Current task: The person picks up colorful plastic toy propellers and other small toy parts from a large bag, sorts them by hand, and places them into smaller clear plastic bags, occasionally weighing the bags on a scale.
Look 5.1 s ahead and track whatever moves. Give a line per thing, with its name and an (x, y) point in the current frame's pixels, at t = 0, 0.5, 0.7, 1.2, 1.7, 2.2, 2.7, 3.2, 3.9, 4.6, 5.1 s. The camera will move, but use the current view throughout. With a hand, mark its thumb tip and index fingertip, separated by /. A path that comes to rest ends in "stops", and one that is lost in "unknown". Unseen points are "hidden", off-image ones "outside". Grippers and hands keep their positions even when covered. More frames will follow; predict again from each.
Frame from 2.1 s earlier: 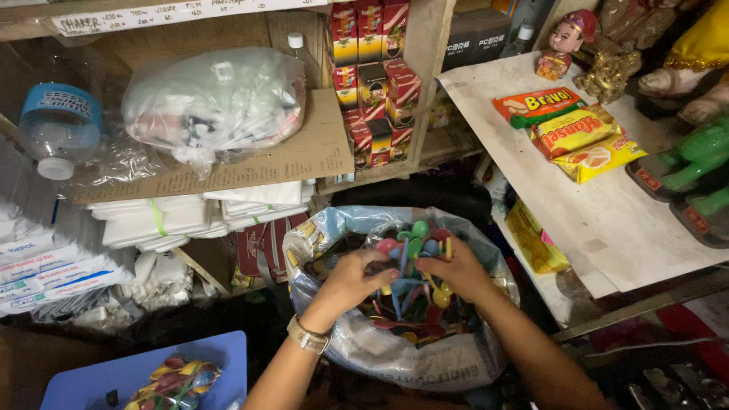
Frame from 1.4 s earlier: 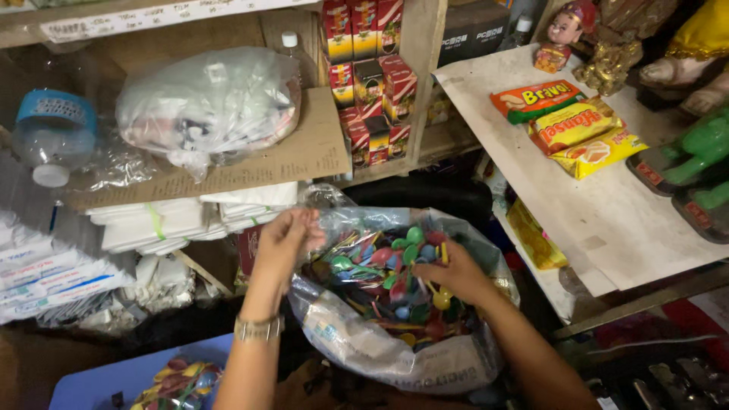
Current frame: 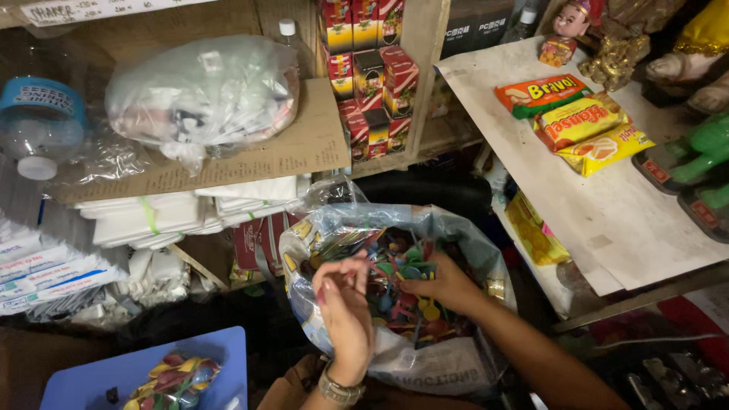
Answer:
bunch of colorful plastic spoons: (412, 273) (425, 250) (405, 258) (404, 268) (418, 277) (406, 275) (389, 261) (369, 260) (428, 254) (398, 267) (390, 271)
left hand: (326, 278)/(342, 259) (428, 314)/(385, 254) (433, 310)/(385, 241) (415, 290)/(401, 256) (419, 300)/(415, 271) (420, 302)/(410, 273) (419, 284)/(411, 270) (400, 265)/(393, 263) (434, 308)/(413, 257) (388, 269)/(391, 247) (408, 275)/(389, 249)
right hand: (402, 286)/(399, 264) (415, 255)/(420, 229) (395, 279)/(398, 248) (432, 293)/(405, 241) (430, 269)/(415, 247) (414, 272)/(398, 240) (442, 228)/(438, 199) (420, 320)/(390, 254) (414, 267)/(416, 252) (393, 304)/(394, 256) (391, 307)/(393, 253)

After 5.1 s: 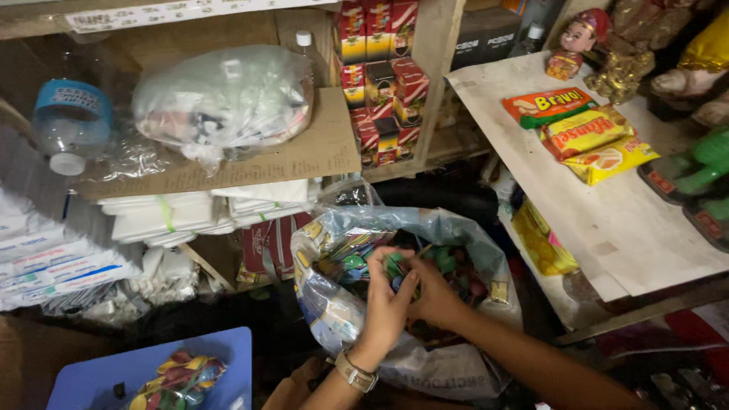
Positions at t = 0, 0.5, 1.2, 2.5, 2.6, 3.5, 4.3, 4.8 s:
small clear plastic bag: (345, 194) (343, 203) (347, 220) (334, 245) (338, 247) (357, 232) (348, 237) (344, 229)
bunch of colorful plastic spoons: (398, 271) (438, 233) (353, 166) (341, 208) (341, 213) (357, 226) (350, 242) (347, 251)
left hand: (415, 275)/(397, 249) (312, 195)/(311, 192) (343, 222)/(343, 190) (336, 213)/(344, 204) (339, 214)/(349, 202) (342, 201)/(352, 175) (333, 212)/(338, 175) (333, 188)/(339, 155)
right hand: (397, 307)/(400, 254) (415, 252)/(420, 231) (336, 181)/(342, 141) (348, 240)/(335, 219) (356, 248)/(339, 227) (358, 190)/(353, 187) (335, 186)/(341, 178) (379, 206)/(375, 189)

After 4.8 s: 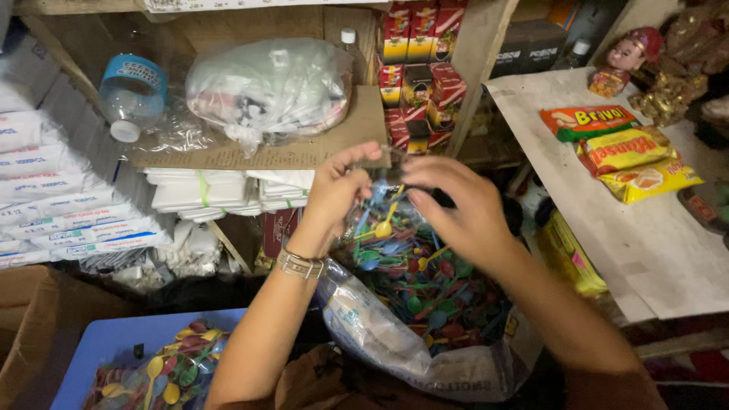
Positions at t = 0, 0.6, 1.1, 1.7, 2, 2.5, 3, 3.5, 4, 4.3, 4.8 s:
small clear plastic bag: (378, 216) (185, 218) outside outside stops
bunch of colorful plastic spoons: (379, 237) (209, 257) outside outside stops
stack of empty clear plastic bags: hidden outside outside outside outside outside outside outside outside (185, 385) (185, 385)
small clear plastic bag: hidden hidden hidden hidden hidden hidden outside (151, 378) (225, 283) (199, 357) (228, 341)
left hand: (369, 179)/(378, 148) (66, 187)/(37, 103) outside outside outside outside/(224, 409) outside outside outside/(196, 408) (224, 358)/(204, 336) (217, 317)/(219, 307)
right hand: (416, 196)/(414, 179) (444, 327)/(430, 304) (435, 315)/(428, 304) (431, 326)/(431, 314) (432, 332)/(432, 320) outside outside/(191, 401) (158, 332)/(159, 335) (216, 248)/(227, 249) (186, 336)/(189, 328) (237, 347)/(245, 313)

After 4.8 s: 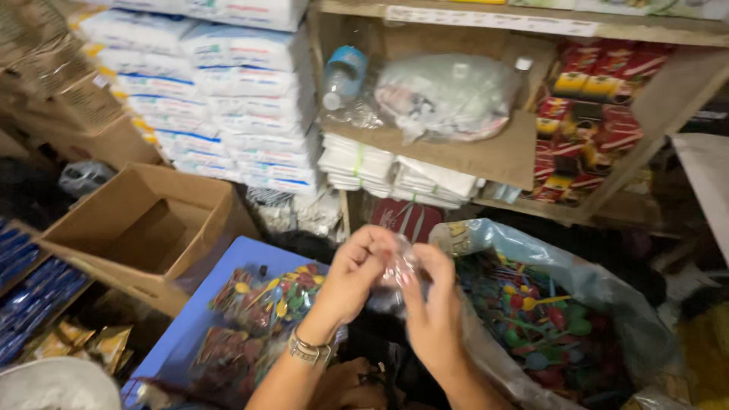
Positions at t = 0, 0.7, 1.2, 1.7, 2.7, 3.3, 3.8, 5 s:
small clear plastic bag: (398, 271) (552, 323) (549, 241) (532, 240) (481, 262) (492, 295) (467, 313) (452, 277)
left hand: (390, 252)/(394, 245) (546, 285)/(553, 292) (544, 231)/(540, 239) (517, 228)/(513, 228) (463, 244)/(473, 241) (461, 291)/(474, 270) (440, 298)/(454, 283) (428, 289)/(430, 264)
right hand: (408, 276)/(421, 254) (619, 321)/(605, 332) (576, 255)/(589, 249) (548, 252)/(566, 258) (516, 276)/(511, 256) (486, 286)/(498, 258) (466, 349)/(460, 319) (509, 354)/(498, 301)

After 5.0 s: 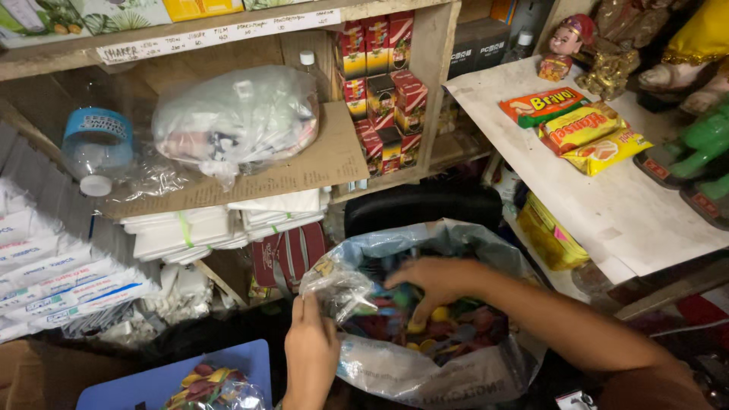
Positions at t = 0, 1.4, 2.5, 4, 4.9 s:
small clear plastic bag: (339, 290) (327, 253) (372, 262) (366, 270) (394, 258)
bunch of colorful plastic spoons: (404, 298) (408, 272) (397, 296) (439, 253) (415, 283)
left hand: (323, 317)/(312, 292) (325, 287)/(304, 259) (364, 280)/(355, 265) (355, 290)/(351, 268) (402, 260)/(409, 254)
right hand: (419, 328)/(389, 287) (426, 296)/(396, 273) (407, 324)/(393, 301) (411, 274)/(418, 243) (397, 301)/(406, 254)

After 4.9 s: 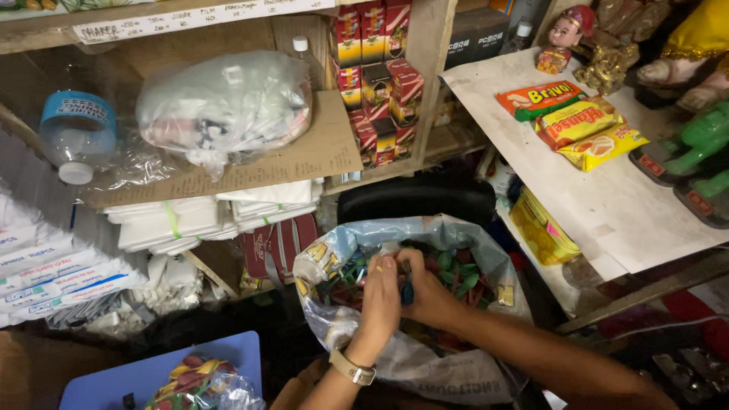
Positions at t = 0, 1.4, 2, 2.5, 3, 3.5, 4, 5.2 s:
small clear plastic bag: (385, 260) (349, 247) (399, 287) (394, 259) (388, 254) (374, 256) (374, 260) (364, 273)
bunch of colorful plastic spoons: (406, 285) (429, 251) (431, 230) (466, 219) (419, 216) (433, 226) (408, 250) (380, 254)
left hand: (393, 262)/(400, 255) (341, 258)/(342, 246) (428, 304)/(430, 297) (389, 287)/(391, 260) (390, 276)/(389, 235) (365, 266)/(373, 257) (350, 269)/(351, 258) (361, 253)/(377, 240)
right hand: (388, 304)/(397, 256) (408, 271)/(412, 260) (424, 230)/(420, 226) (450, 224)/(447, 215) (394, 226)/(404, 216) (412, 239)/(415, 230) (409, 260)/(413, 235) (373, 273)/(371, 248)

